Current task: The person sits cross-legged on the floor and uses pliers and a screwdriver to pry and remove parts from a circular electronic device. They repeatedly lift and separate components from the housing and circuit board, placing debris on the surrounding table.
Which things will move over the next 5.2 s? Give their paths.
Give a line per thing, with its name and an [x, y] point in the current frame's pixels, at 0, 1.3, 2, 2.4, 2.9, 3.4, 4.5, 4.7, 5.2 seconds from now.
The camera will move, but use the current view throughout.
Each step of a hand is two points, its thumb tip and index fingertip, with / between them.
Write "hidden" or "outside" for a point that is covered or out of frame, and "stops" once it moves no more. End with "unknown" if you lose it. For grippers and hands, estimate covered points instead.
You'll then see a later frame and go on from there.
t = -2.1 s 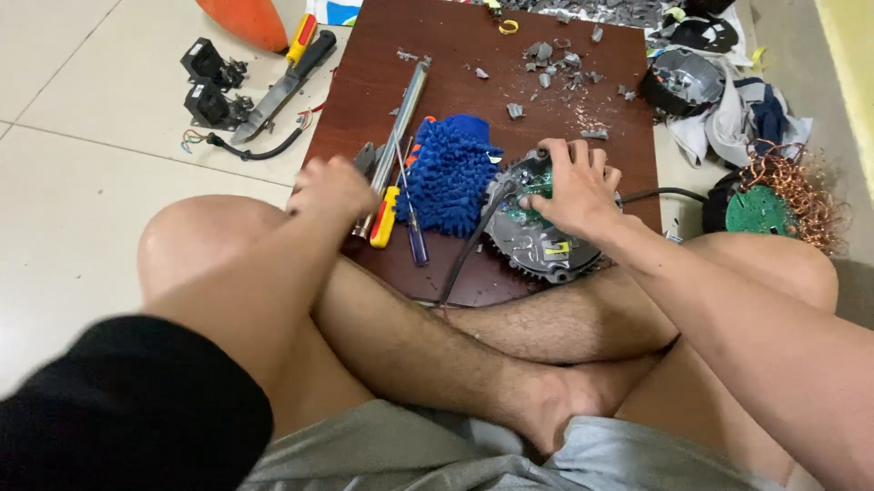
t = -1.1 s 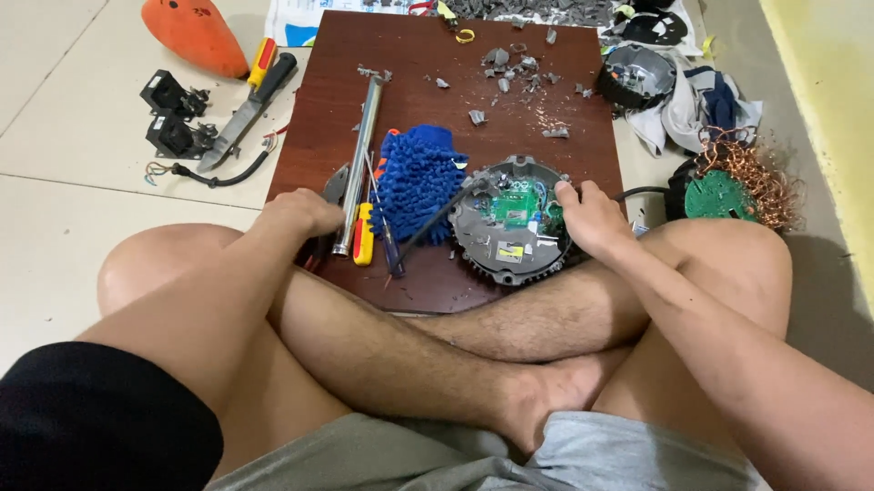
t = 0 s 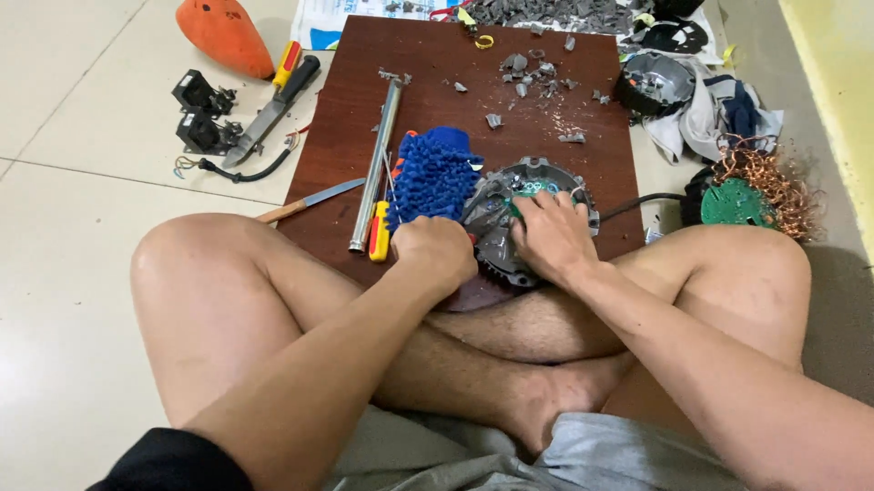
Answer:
red and black pliers: hidden hidden [414, 253] [458, 286] [493, 264] [493, 255] [440, 254] stops
left hand: [453, 250]/[444, 255] [457, 234]/[448, 234] [465, 240]/[455, 246] [502, 270]/[488, 281] [518, 237]/[520, 257] [519, 266]/[504, 276] [461, 254]/[463, 272] stops
right hand: [514, 222]/[514, 204] [569, 201]/[583, 182] [567, 209]/[589, 180] [570, 205]/[590, 177] [575, 203]/[592, 177] [578, 188]/[590, 180] [722, 165]/[718, 155] [743, 177]/[747, 178] [757, 224]/[779, 208]

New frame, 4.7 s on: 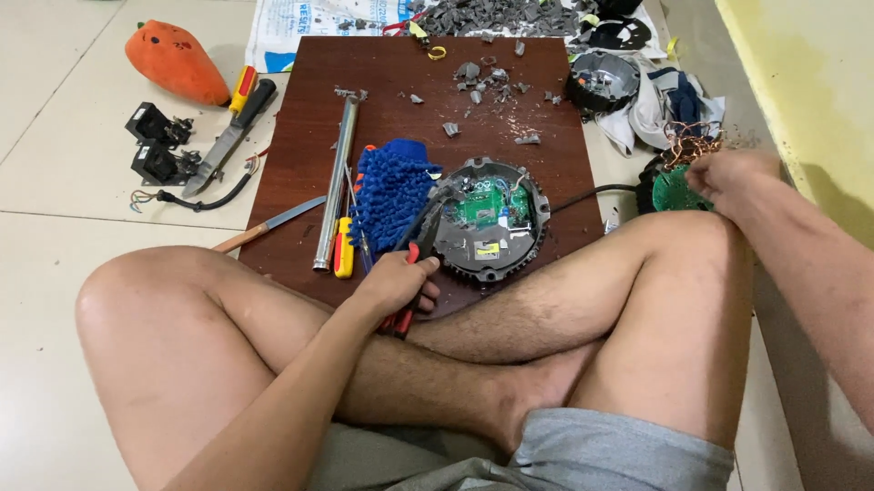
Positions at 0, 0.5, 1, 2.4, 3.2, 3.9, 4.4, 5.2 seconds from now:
red and black pliers: [411, 262] [405, 264] [420, 269] [410, 270] [366, 250] [372, 277] [345, 263] [345, 263]
blue-handled screwdriver: [362, 239] [362, 239] [362, 239] [362, 239] hidden hidden hidden [428, 238]
round green circuit board: [681, 190] [681, 190] [753, 206] [773, 371] hidden hidden hidden hidden
left hand: [430, 261]/[434, 279] [430, 263]/[432, 281] [430, 263]/[433, 282] [432, 262]/[436, 277] [402, 256]/[388, 255] [437, 265]/[402, 264] [370, 253]/[366, 254] [421, 264]/[425, 252]
right hand: [698, 160]/[702, 161] [719, 204]/[738, 188] [763, 212]/[757, 211] [779, 367]/[774, 378] [510, 210]/[547, 207] [507, 200]/[532, 170] [520, 202]/[542, 201] [528, 191]/[552, 186]

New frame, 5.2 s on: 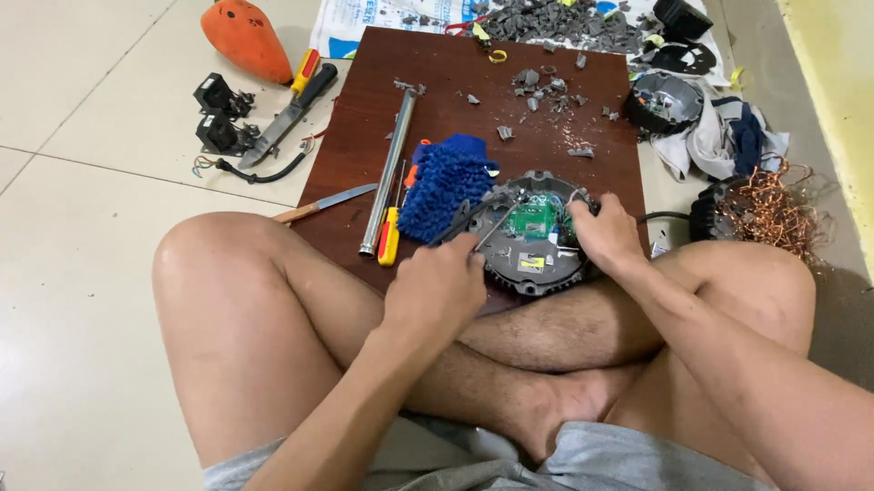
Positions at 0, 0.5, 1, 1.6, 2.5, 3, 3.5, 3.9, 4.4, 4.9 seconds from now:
round gray motor housing with circuit board and cables: [534, 233] [543, 234] [559, 230] [573, 202] [576, 222] [578, 222] [586, 223] [581, 222] [571, 226] [567, 222]
blue-handled screwdriver: [488, 236] [472, 240] [459, 243] [465, 253] [475, 257] [473, 253] [503, 254] [510, 271] [490, 258] [480, 254]
left hand: [476, 260]/[476, 250] [486, 251]/[487, 254] [442, 251]/[456, 249] [449, 250]/[461, 253] [464, 256]/[473, 252] [466, 246]/[471, 243] [484, 270]/[496, 280] [512, 272]/[517, 264] [483, 267]/[491, 258] [477, 267]/[477, 257]
right hand: [575, 205]/[596, 204] [567, 188]/[575, 190] [578, 178]/[601, 167] [585, 176]/[613, 154] [599, 196]/[616, 174] [593, 197]/[612, 173] [592, 197]/[610, 171] [599, 196]/[622, 174] [598, 194]/[620, 172] [543, 218]/[541, 204]

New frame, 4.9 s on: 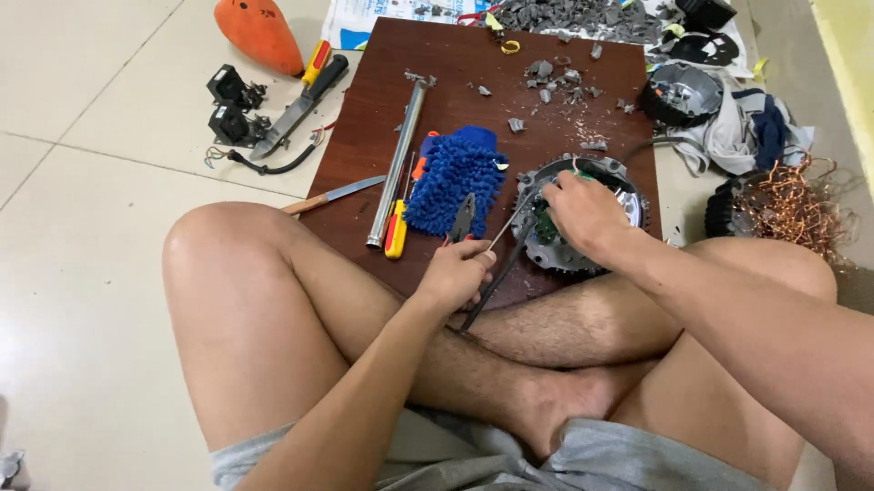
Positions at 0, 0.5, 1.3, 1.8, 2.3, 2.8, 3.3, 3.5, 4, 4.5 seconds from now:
blue-handled screwdriver: [490, 247] [490, 247] [493, 246] [485, 248] [473, 241] [474, 250] [526, 283] [529, 277] [497, 254] [487, 249]
left hand: [488, 260]/[487, 250] [488, 265]/[487, 255] [492, 261]/[494, 241] [476, 263]/[492, 249] [466, 251]/[476, 247] [465, 254]/[472, 249] [524, 296]/[529, 282] [530, 285]/[530, 276] [491, 262]/[498, 256] [481, 254]/[487, 249]
right hand: [555, 210]/[554, 196] [554, 203]/[546, 190] [799, 182]/[824, 196] [596, 186]/[615, 201] [596, 190]/[627, 191] [578, 180]/[611, 162] [580, 170]/[615, 155] [605, 175]/[641, 172] [593, 180]/[627, 173] [576, 178]/[610, 166]

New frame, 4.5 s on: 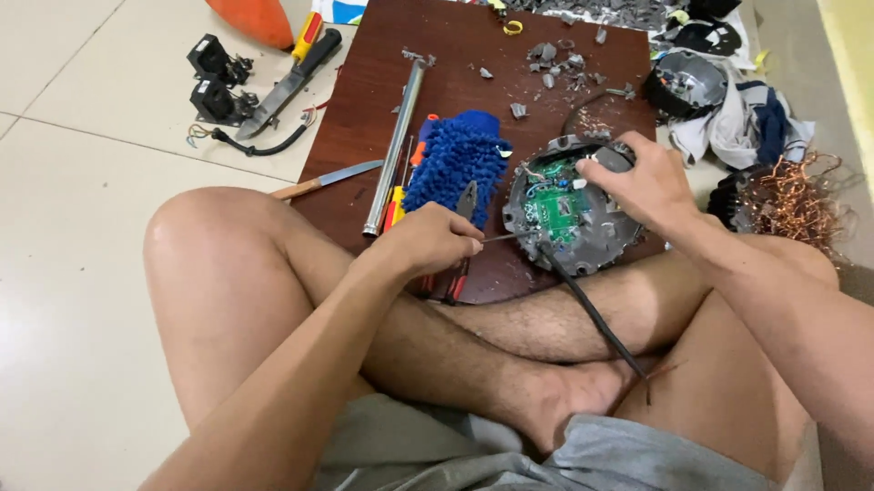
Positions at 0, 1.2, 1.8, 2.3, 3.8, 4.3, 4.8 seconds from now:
round gray motor housing with circuit board and cables: [574, 207] [563, 218] [554, 224] [557, 211] [614, 202] stops
blue-handled screwdriver: [481, 241] [466, 238] [454, 244] [489, 263] [460, 216] [448, 210] [446, 211]
left hand: [474, 247]/[480, 241] [454, 241]/[463, 245] [443, 249]/[452, 245] [481, 280]/[493, 265] [456, 220]/[449, 210] [451, 211]/[441, 202] [447, 213]/[437, 204]
right hand: [572, 171]/[607, 158] [560, 185]/[586, 171] [545, 191]/[566, 183] [562, 181]/[588, 186] [527, 277]/[519, 282] [539, 253]/[527, 256] [532, 254]/[522, 252]

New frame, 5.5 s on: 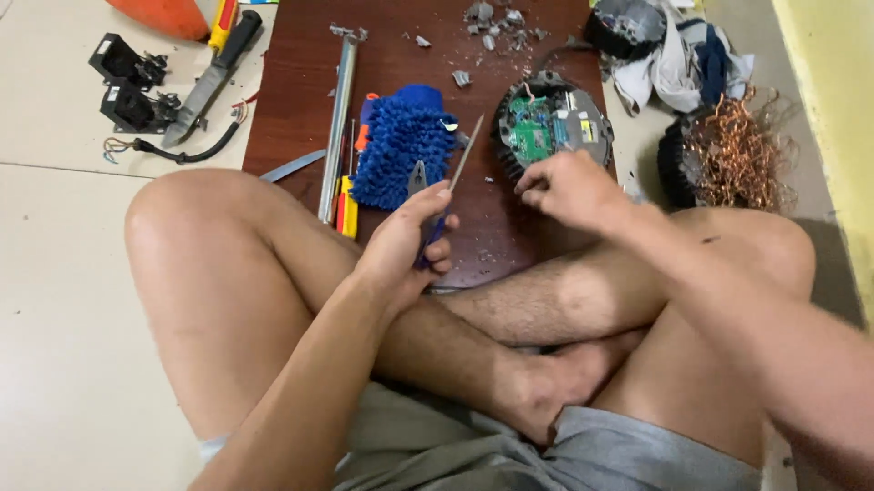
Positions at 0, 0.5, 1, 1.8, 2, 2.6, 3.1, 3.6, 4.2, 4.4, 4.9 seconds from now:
round gray motor housing with circuit board and cables: [552, 132] [552, 132] [552, 132] [555, 141] [550, 145] [551, 157] [547, 156] [551, 159] [550, 162] [554, 161] [554, 155]
red and black pliers: [418, 183] [418, 183] [418, 183] [418, 183] [418, 183] [418, 183] [421, 197] [461, 224] [497, 250] [506, 246] [521, 224]
blue-handled screwdriver: [449, 191] [424, 178] [469, 179] [418, 211] [436, 219] [432, 204] [474, 242] stops
left hand: [444, 190]/[443, 184] [429, 191]/[426, 186] [418, 195]/[432, 184] [442, 214]/[438, 194] [452, 229]/[451, 213] [437, 234]/[433, 208] [429, 244]/[397, 200] [466, 243]/[462, 243] [510, 255]/[506, 259] [518, 238]/[516, 236] [519, 215]/[524, 209]
right hand: [525, 198]/[520, 195] [505, 218]/[498, 209] [786, 112]/[779, 107] [557, 169]/[591, 176] [555, 171]/[605, 163] [552, 187]/[592, 188] [558, 159]/[584, 170] [552, 169]/[607, 152] [553, 179]/[604, 160] [555, 176]/[607, 160] [560, 168]/[613, 163]

